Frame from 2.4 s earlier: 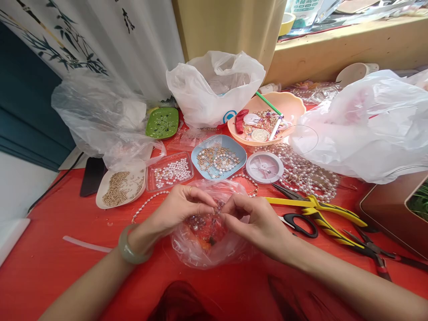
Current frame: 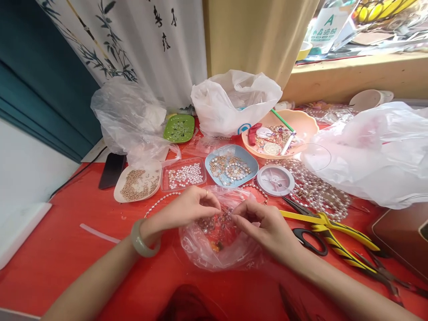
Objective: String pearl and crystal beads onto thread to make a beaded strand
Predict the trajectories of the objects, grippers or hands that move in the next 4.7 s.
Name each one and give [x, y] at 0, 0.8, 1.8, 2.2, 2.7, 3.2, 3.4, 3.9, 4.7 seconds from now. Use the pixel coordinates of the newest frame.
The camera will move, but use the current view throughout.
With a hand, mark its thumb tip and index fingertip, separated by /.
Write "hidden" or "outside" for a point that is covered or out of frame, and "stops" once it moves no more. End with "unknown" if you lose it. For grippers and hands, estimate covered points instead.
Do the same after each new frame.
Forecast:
left hand: [220, 212]/[221, 214] [228, 214]/[227, 211] [228, 218]/[228, 209] [210, 212]/[216, 218] [220, 234]/[219, 236] [219, 232]/[216, 235] [222, 216]/[223, 216] [229, 209]/[226, 206] [223, 235]/[225, 239]

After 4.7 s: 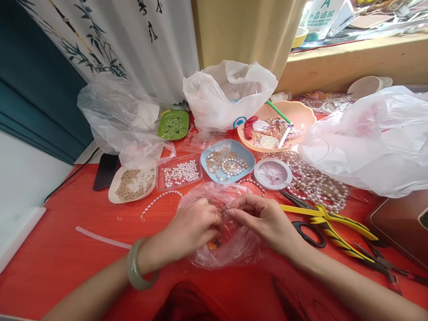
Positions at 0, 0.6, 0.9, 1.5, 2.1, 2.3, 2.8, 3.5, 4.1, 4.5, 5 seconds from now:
left hand: [220, 232]/[222, 236] [220, 207]/[218, 203] [222, 207]/[220, 206] [222, 212]/[222, 208] [221, 210]/[221, 208] [220, 210]/[221, 208] [221, 209]/[221, 208] [218, 210]/[219, 208] [215, 210]/[215, 205] [215, 205]/[218, 206] [204, 215]/[206, 221]
right hand: [227, 211]/[231, 217] [226, 215]/[230, 222] [225, 216]/[231, 224] [223, 218]/[230, 226] [223, 219]/[230, 228] [223, 219]/[230, 228] [223, 219]/[230, 226] [223, 218]/[230, 228] [222, 217]/[228, 222] [221, 216]/[228, 222] [223, 212]/[231, 217]

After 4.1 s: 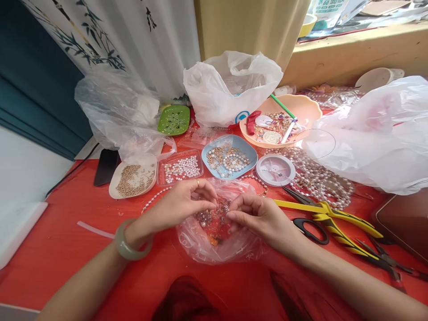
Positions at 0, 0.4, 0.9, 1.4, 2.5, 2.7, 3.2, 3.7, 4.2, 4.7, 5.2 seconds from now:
left hand: [217, 206]/[217, 201] [216, 201]/[220, 202] [205, 211]/[208, 217] [207, 221]/[206, 226] [221, 207]/[222, 206] [224, 209]/[225, 207] [226, 209]/[223, 204] [225, 211]/[223, 207] [224, 213]/[223, 210] [226, 209]/[225, 211] [222, 203]/[221, 206]
right hand: [224, 213]/[230, 218] [223, 212]/[229, 218] [225, 208]/[232, 213] [226, 209]/[232, 215] [224, 221]/[231, 223] [223, 221]/[232, 225] [224, 218]/[231, 227] [222, 217]/[231, 226] [224, 217]/[230, 224] [228, 216]/[229, 216] [231, 223]/[218, 200]

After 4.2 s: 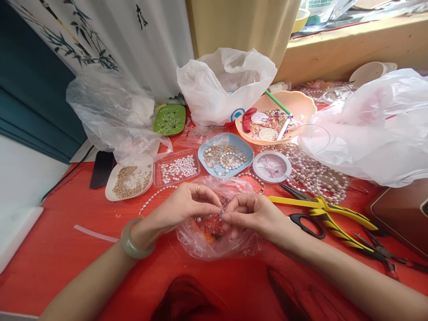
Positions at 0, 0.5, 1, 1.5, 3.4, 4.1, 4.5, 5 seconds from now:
clear thread with strung beads: [221, 213] [222, 217] [221, 212] [225, 214] [211, 87] hidden [237, 204] [225, 218]
left hand: [221, 211]/[220, 208] [223, 207]/[222, 209] [219, 201]/[217, 204] [223, 209]/[226, 211] [125, 44]/[115, 36] unknown
right hand: [220, 215]/[227, 222] [224, 214]/[226, 214] [228, 221]/[215, 199] [229, 231]/[210, 189] [261, 106]/[249, 113] unknown

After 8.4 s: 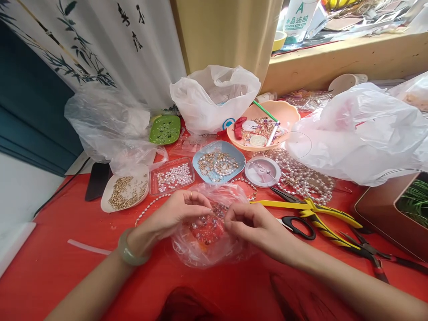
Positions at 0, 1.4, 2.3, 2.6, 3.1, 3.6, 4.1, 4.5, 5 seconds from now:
clear thread with strung beads: [221, 219] [220, 221] [215, 224] [217, 225] [218, 227] [220, 145] [215, 118] [215, 113] [214, 119]
left hand: [213, 213]/[210, 211] [212, 216]/[212, 213] [210, 221]/[208, 216] [215, 225]/[213, 222] [217, 224]/[215, 224] [177, 137]/[165, 134] [135, 79]/[125, 70] [107, 46]/[82, 27] [100, 64]/[82, 47]
right hand: [229, 228]/[232, 235] [231, 230]/[232, 238] [221, 228]/[220, 234] [219, 229]/[217, 235] [219, 232]/[217, 238] [246, 148]/[248, 158] [250, 132]/[251, 141] [254, 135]/[255, 144] [256, 138]/[251, 148]

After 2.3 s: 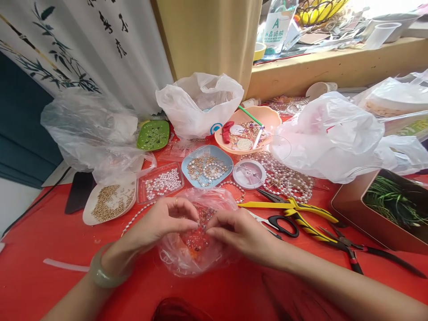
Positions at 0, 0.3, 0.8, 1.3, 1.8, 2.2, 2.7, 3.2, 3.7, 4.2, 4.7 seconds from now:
clear thread with strung beads: [203, 228] [205, 230] [205, 232] [203, 151] [198, 124] [197, 120] [198, 126] [200, 133] [198, 131] [155, 101] [189, 156]
left hand: [198, 226]/[196, 221] [202, 229]/[201, 227] [204, 228]/[201, 229] [159, 145]/[147, 141] [115, 87]/[103, 79] [84, 56]/[55, 37] [77, 72]/[57, 55] [87, 78]/[68, 60] [101, 73]/[85, 57] [144, 91]/[130, 73] [186, 158]/[181, 152]
right hand: [208, 232]/[208, 239] [207, 234]/[205, 239] [206, 236]/[205, 243] [228, 153]/[230, 162] [233, 138]/[234, 146] [236, 140]/[238, 148] [239, 142]/[236, 152] [238, 150]/[231, 160] [234, 153]/[227, 161] [168, 104]/[159, 104] [196, 158]/[195, 163]

